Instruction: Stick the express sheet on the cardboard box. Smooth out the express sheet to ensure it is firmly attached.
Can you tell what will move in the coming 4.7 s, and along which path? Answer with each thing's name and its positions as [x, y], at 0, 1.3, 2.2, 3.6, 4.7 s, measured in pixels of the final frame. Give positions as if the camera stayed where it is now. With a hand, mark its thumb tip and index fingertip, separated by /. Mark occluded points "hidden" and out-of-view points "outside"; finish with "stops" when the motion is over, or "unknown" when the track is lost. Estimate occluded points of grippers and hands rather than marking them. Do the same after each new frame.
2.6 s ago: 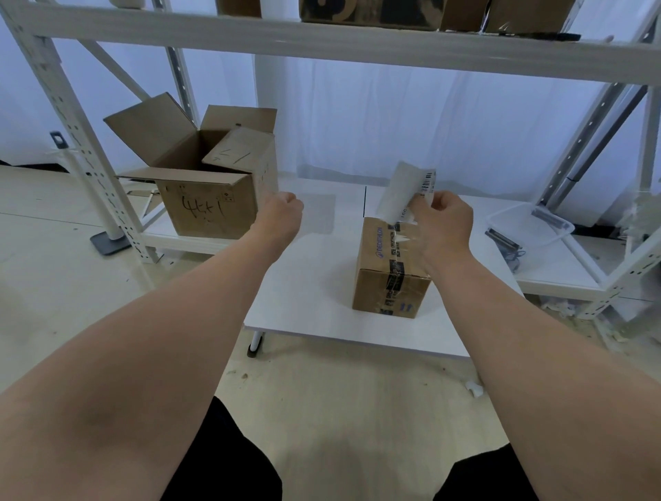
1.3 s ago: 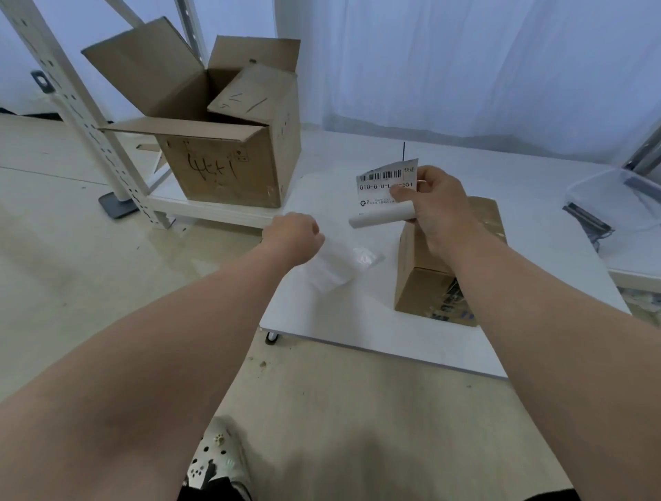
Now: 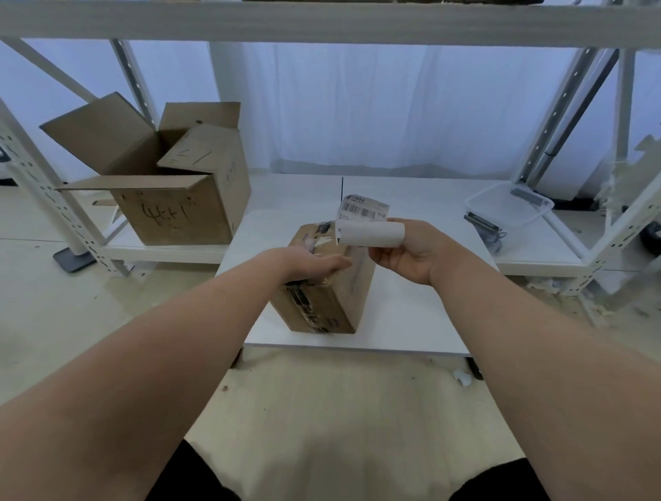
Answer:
white express label with barcode: [366, 222] [379, 231] [393, 238] [350, 251] [351, 246]
small taped cardboard box: [325, 284] [345, 286] [354, 283] stops
left hand: [357, 258]/[316, 241] [345, 256]/[324, 266] [340, 249]/[319, 240] [335, 244]/[334, 235] [339, 246]/[336, 221]
right hand: [375, 230]/[367, 219] [392, 251]/[379, 232] [397, 228]/[397, 225] [362, 268]/[350, 227] [361, 254]/[359, 234]

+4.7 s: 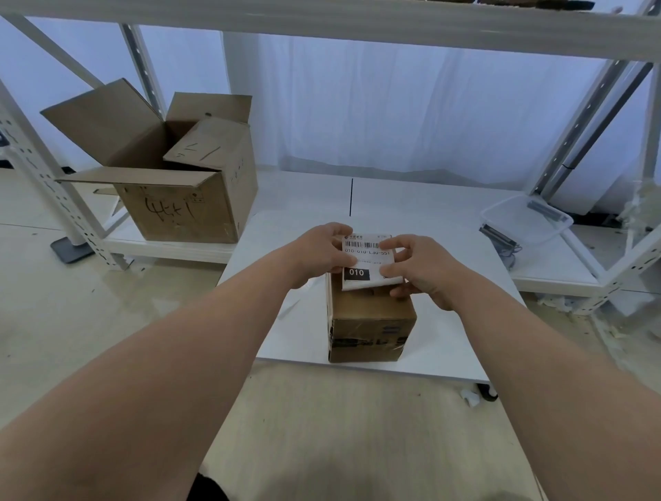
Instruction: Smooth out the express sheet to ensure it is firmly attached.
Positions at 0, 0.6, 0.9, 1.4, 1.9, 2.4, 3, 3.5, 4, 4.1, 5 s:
left hand: [356, 261]/[353, 232] [346, 252]/[344, 246] [348, 253]/[344, 244] [353, 262]/[349, 241] [357, 257]/[349, 242] [355, 256]/[348, 239] [352, 261]/[347, 245] [352, 263]/[346, 243] [353, 262]/[346, 243] [352, 262]/[347, 244] [359, 260]/[343, 239]
right hand: [379, 271]/[378, 249] [376, 251]/[374, 251] [378, 259]/[372, 254] [377, 258]/[375, 243] [384, 257]/[379, 243] [384, 259]/[376, 245] [380, 263]/[378, 246] [380, 265]/[378, 247] [382, 263]/[381, 246] [383, 263]/[381, 247] [386, 261]/[369, 262]

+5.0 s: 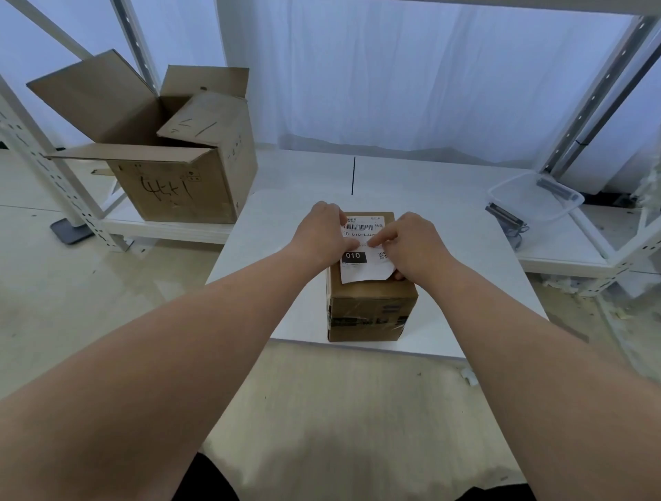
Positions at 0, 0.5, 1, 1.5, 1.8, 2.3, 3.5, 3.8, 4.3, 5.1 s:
white express label with barcode: [366, 248] [366, 249] [364, 249] [362, 250] [356, 244] [360, 242] [351, 245] [351, 245] [359, 240] [360, 239]
left hand: [359, 238]/[343, 216] [354, 233]/[353, 221] [354, 237]/[354, 226] [346, 240]/[354, 225] [350, 247]/[350, 229] [356, 239]/[350, 217] [341, 257]/[351, 250] [334, 253]/[318, 249] [353, 244]/[333, 257] [360, 242]/[333, 251]
right hand: [387, 239]/[370, 240] [374, 245]/[379, 227] [373, 245]/[378, 231] [377, 245]/[376, 236] [369, 241]/[358, 245] [378, 236]/[371, 254] [373, 230]/[369, 257] [389, 227]/[380, 255] [370, 249]/[381, 236] [368, 242]/[387, 236]

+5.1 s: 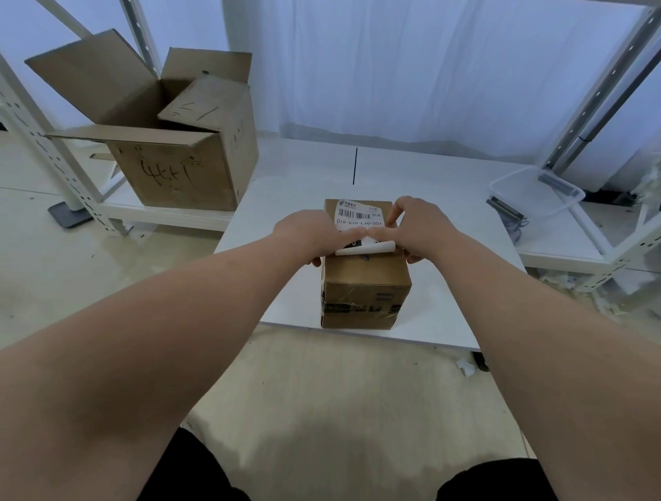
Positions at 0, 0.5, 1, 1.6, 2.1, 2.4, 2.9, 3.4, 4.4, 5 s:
left hand: [361, 228]/[334, 237] [360, 229]/[329, 242] [311, 228]/[353, 218] [340, 225]/[357, 223] [356, 230]/[371, 233] [338, 219]/[345, 223] [353, 219]/[356, 220] [340, 214]/[354, 217] [355, 207]/[359, 205] [359, 231]/[339, 194]
right hand: [370, 229]/[389, 224] [368, 230]/[387, 223] [393, 226]/[375, 217] [376, 220]/[368, 224] [380, 216]/[361, 240] [399, 208]/[371, 240] [398, 202]/[369, 231] [385, 204]/[358, 227] [383, 200]/[364, 231] [354, 224]/[369, 198]

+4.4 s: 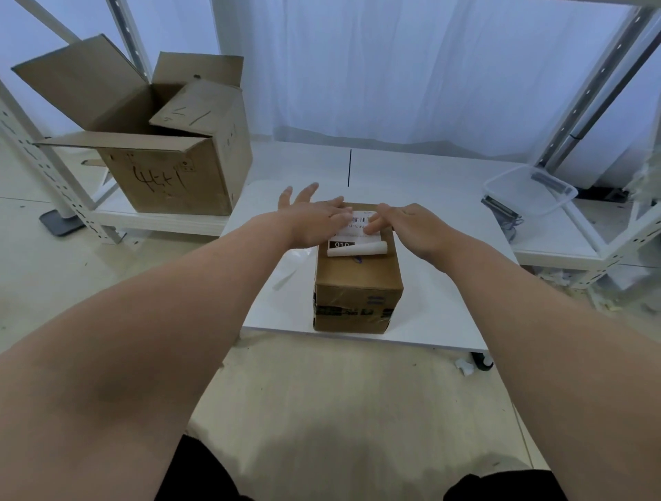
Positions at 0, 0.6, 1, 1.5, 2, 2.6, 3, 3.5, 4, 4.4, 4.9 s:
left hand: [351, 211]/[354, 208] [356, 234]/[334, 197] [347, 207]/[336, 200] [355, 204]/[333, 199] [354, 206]/[343, 184] [339, 225]/[341, 203] [345, 226]/[339, 201] [344, 220]/[343, 198] [347, 221]/[364, 219] [346, 223]/[356, 219] [329, 228]/[340, 229]
right hand: [379, 203]/[360, 234] [350, 227]/[365, 201] [351, 209]/[367, 200] [358, 208]/[378, 197] [374, 200]/[378, 183] [370, 202]/[348, 222] [373, 197]/[354, 208] [370, 202]/[353, 211] [375, 221]/[356, 214] [370, 219]/[358, 213] [371, 220]/[364, 225]

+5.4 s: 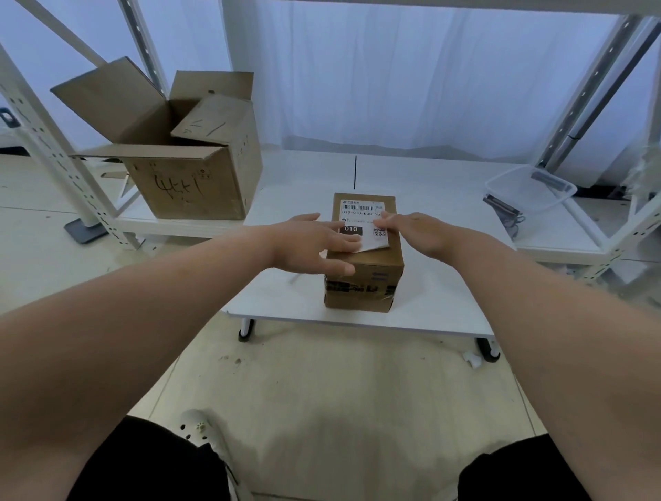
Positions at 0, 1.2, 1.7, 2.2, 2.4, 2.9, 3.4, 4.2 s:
left hand: [353, 266]/[362, 242] [346, 228]/[353, 210] [357, 215]/[354, 194] [373, 246]/[365, 210] [359, 234]/[361, 211] [367, 249]/[352, 207] [365, 253]/[350, 211] [342, 241]/[344, 217]
right hand: [376, 215]/[372, 224] [374, 219]/[368, 224] [379, 216]/[372, 221] [362, 220]/[367, 213] [365, 240]/[368, 214] [371, 234]/[371, 218] [369, 248]/[373, 218] [381, 243]/[374, 223]

